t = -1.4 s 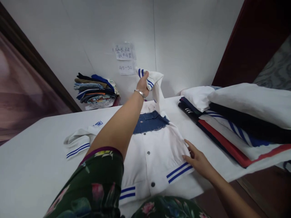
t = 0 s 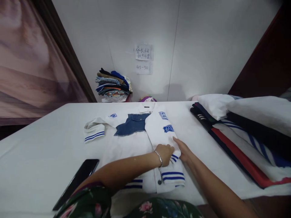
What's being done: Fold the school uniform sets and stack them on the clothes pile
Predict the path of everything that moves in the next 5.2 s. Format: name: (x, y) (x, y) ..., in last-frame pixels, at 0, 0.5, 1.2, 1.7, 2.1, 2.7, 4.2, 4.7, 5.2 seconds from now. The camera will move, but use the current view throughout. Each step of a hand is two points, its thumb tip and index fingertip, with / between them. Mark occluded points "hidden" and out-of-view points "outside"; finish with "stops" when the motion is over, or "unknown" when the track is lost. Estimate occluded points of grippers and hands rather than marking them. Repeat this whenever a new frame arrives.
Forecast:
white school jacket with blue stripes and denim panel: (145, 142) (144, 143) (142, 140) (142, 140) (142, 141) (143, 144) (142, 147) (141, 143) (142, 148)
left hand: (170, 159)/(172, 150) (177, 171)/(172, 156) (170, 160)/(168, 146) (170, 159)/(168, 145) (171, 159)/(168, 146) (161, 135)/(162, 131) (104, 120)/(107, 123) (92, 113)/(99, 115) (140, 131)/(143, 125)
right hand: (172, 136)/(167, 137) (170, 142)/(169, 135) (158, 117)/(161, 113) (154, 118)/(155, 115) (155, 123)/(155, 120) (163, 163)/(161, 150) (163, 167)/(158, 156) (162, 167)/(158, 156) (165, 156)/(163, 147)

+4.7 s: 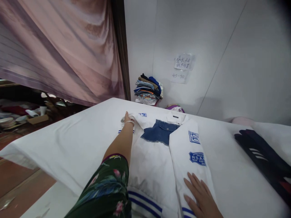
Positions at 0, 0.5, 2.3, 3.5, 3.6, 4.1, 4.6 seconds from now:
white school jacket with blue stripes and denim panel: (166, 154) (166, 161) (184, 163) (182, 160) stops
left hand: (130, 109)/(134, 112) (169, 141)/(172, 136) (193, 168)/(188, 161) (164, 137)/(163, 134) (167, 135)/(164, 129) (184, 169)/(179, 153) (182, 168)/(179, 153)
right hand: (187, 197)/(183, 179) (195, 187)/(192, 172) (269, 94)/(269, 91) outside/(158, 199) outside/(159, 207) (169, 140)/(168, 132) (171, 137)/(172, 131)

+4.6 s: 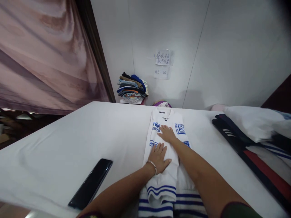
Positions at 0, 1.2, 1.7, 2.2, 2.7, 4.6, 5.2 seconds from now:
white school jacket with blue stripes and denim panel: (169, 151) (170, 152) (171, 153) (170, 154) (168, 160) (163, 159) (163, 159)
left hand: (170, 159)/(167, 147) (144, 169)/(150, 159) (145, 185)/(153, 172) (138, 176)/(138, 165) (150, 190)/(153, 178) (139, 140)/(145, 133) (145, 137)/(142, 136)
right hand: (158, 133)/(159, 127) (214, 197)/(205, 178) (201, 191)/(192, 176) (195, 183)/(190, 167) (192, 184)/(188, 162) unknown

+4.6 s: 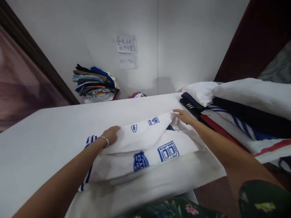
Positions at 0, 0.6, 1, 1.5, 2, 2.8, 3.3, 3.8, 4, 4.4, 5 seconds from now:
left hand: (114, 136)/(121, 128) (120, 131)/(117, 132) (115, 132)/(111, 134) (115, 134)/(115, 132) (127, 172)/(127, 159) (117, 173)/(124, 162) (107, 178)/(119, 163) (96, 183)/(107, 161) (91, 180)/(103, 163) (94, 184)/(104, 166) (99, 153)/(103, 149)

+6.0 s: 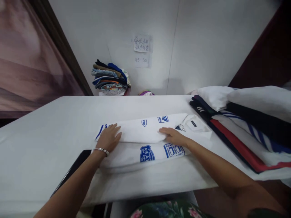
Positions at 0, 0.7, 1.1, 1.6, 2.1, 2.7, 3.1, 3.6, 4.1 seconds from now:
left hand: (119, 134)/(119, 128) (123, 136)/(125, 131) (124, 136)/(125, 131) (124, 135)/(125, 131) (125, 136)/(126, 131) (106, 135)/(104, 132) (105, 145)/(100, 147) (104, 144)/(100, 144) (104, 139)/(102, 135)
right hand: (166, 137)/(159, 131) (180, 117)/(181, 119) (182, 117)/(183, 118) (162, 124)/(161, 119) (168, 134)/(168, 128) (158, 150)/(155, 141) (158, 146)/(155, 137) (162, 143)/(157, 140) (158, 144)/(154, 140)

